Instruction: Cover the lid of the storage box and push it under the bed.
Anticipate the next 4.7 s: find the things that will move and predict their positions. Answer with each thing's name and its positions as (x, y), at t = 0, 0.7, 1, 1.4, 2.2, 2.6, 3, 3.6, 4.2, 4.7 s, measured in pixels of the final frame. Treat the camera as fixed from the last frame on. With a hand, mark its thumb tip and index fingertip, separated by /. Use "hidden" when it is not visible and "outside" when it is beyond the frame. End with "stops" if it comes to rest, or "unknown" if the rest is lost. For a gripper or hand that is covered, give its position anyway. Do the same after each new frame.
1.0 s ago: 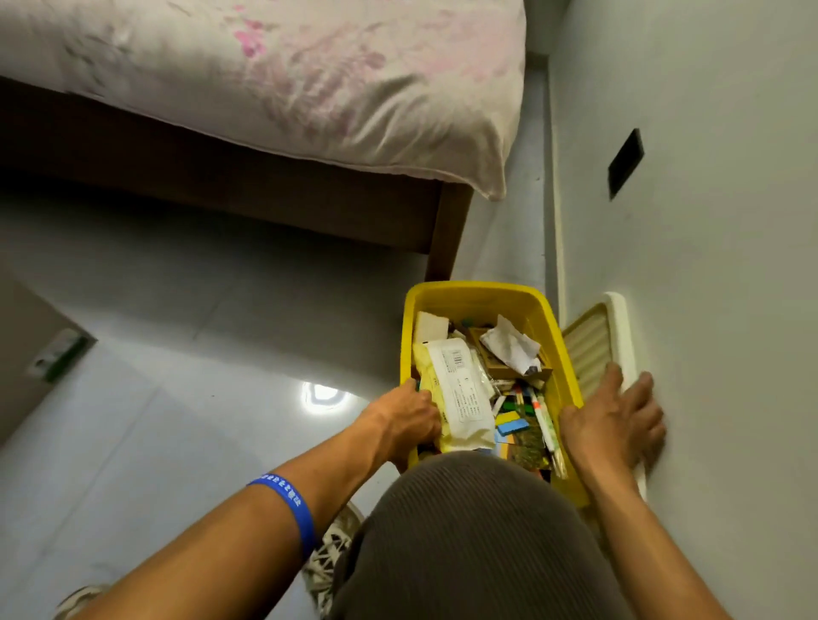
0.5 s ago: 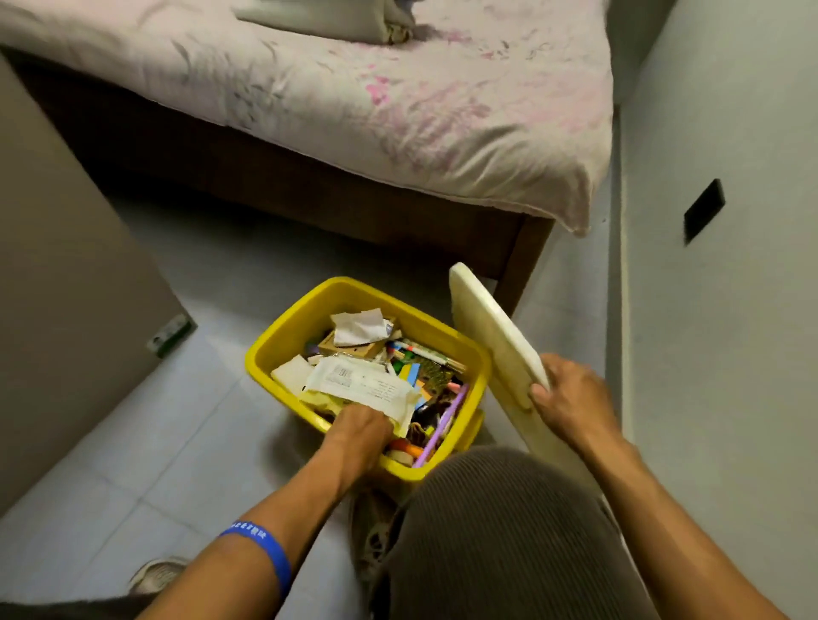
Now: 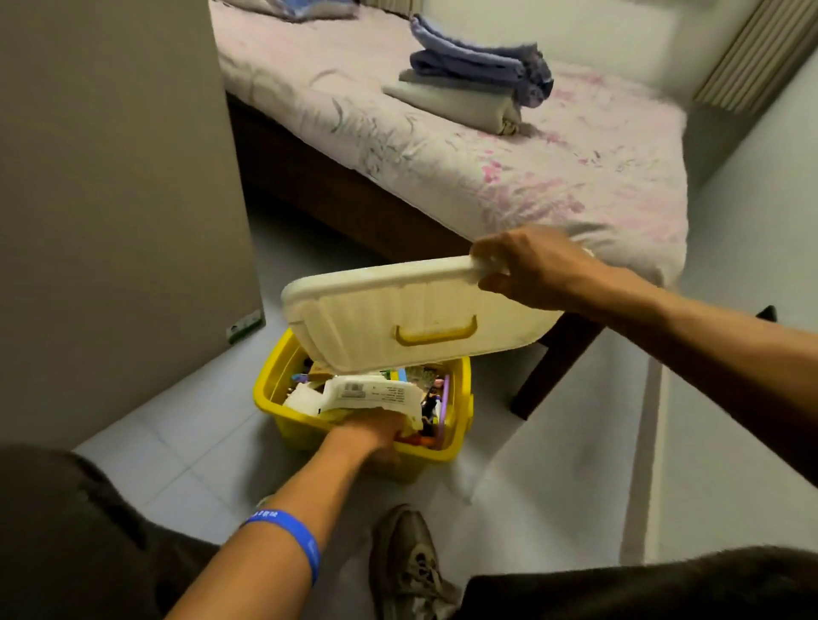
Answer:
yellow plastic storage box: (364, 407) (369, 391) (369, 391) (369, 391) (369, 391) (369, 392) (413, 360) (426, 356) (439, 326) (443, 316)
cream ribbed lid with yellow handle: (419, 314) (374, 377) (374, 378) (372, 381) (368, 378) (369, 376) (415, 346) (428, 341) (445, 306) (448, 302)
left hand: (396, 457)/(399, 426) (325, 380)/(303, 358) (317, 383)/(296, 376) (271, 369)/(264, 362) (347, 393)/(340, 362) (296, 412)/(252, 397) (350, 385)/(316, 353) (380, 421)/(357, 370) (392, 363)/(392, 311) (401, 337)/(413, 291)
right hand: (478, 278)/(467, 260) (393, 363)/(401, 338) (390, 354)/(395, 334) (388, 374)/(396, 348) (442, 411)/(457, 414) (442, 441)/(440, 445) (446, 431)/(475, 402) (416, 447)/(460, 406) (435, 391)/(465, 348) (453, 375)/(473, 334)

